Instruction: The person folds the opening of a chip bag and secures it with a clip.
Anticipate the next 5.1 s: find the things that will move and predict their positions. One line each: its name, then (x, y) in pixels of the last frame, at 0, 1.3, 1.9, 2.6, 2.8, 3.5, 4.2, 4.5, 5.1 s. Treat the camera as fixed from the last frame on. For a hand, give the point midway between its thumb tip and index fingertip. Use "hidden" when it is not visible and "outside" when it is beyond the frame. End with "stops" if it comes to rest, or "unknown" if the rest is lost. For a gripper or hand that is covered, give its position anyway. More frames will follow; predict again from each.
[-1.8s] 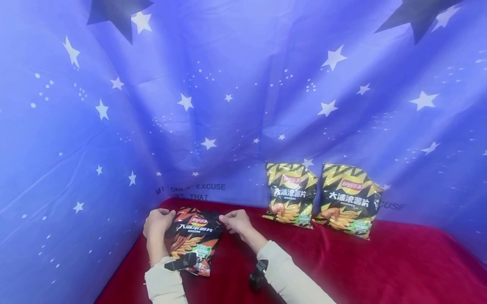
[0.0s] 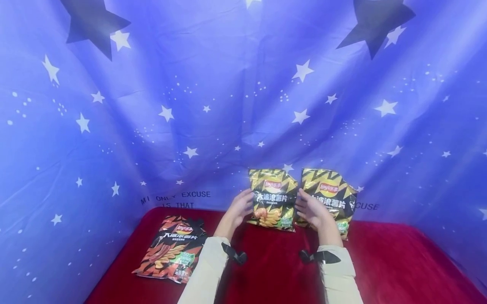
yellow and black chip bag: (272, 199) (265, 193) (255, 211) (252, 227) (251, 229) stops
left hand: (259, 193) (250, 184) (237, 199) (237, 220) (236, 221) (234, 216) (236, 219) (236, 191) (262, 198)
right hand: (306, 193) (301, 186) (289, 206) (287, 226) (286, 227) (285, 227) (282, 215) (278, 211) (273, 207)

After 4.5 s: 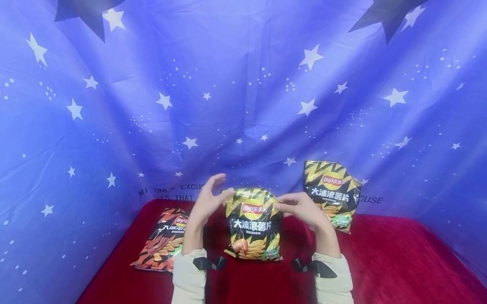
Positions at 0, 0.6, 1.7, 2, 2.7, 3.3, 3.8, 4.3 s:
left hand: (237, 184) (265, 192) (264, 195) (263, 194) (260, 193) (258, 194) stops
right hand: (281, 205) (276, 201) (270, 201) (277, 205) stops

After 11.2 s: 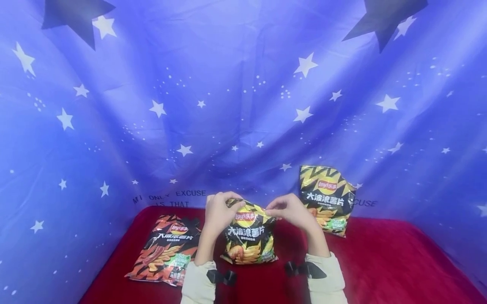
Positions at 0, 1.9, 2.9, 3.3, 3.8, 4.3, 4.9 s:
black bag clip: hidden hidden outside (314, 293) (286, 231) (277, 198) (272, 188)

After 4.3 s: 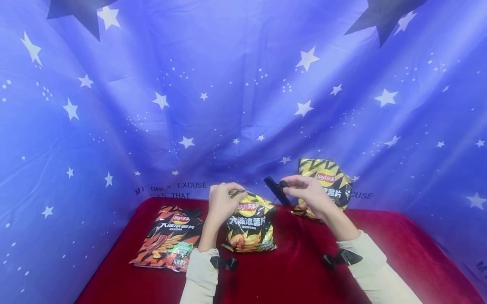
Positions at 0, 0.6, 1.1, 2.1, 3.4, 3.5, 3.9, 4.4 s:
black bag clip: (277, 190) (272, 181) (271, 181) (260, 189) (261, 196) stops
right hand: (289, 187) (287, 176) (286, 176) (271, 183) (270, 189) stops

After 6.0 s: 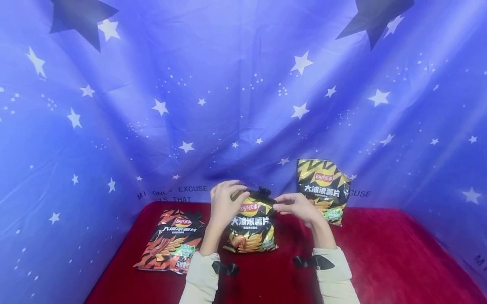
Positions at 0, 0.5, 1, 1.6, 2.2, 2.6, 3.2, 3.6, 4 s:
yellow and black chip bag: (251, 223) (250, 221) (250, 221) (248, 219) (244, 217) (237, 222) (234, 232) (232, 237) (230, 239)
black bag clip: (262, 195) (260, 197) (261, 196) (263, 192) (257, 187) (250, 190) (246, 202) (244, 208) (242, 209)
left hand: (253, 190) (231, 194) (228, 206) (226, 203) (225, 197) (219, 199) (218, 208) (217, 212) (214, 213)
right hand: (280, 205) (279, 205) (280, 204) (280, 202) (276, 199) (268, 204) (263, 215) (260, 219) (257, 221)

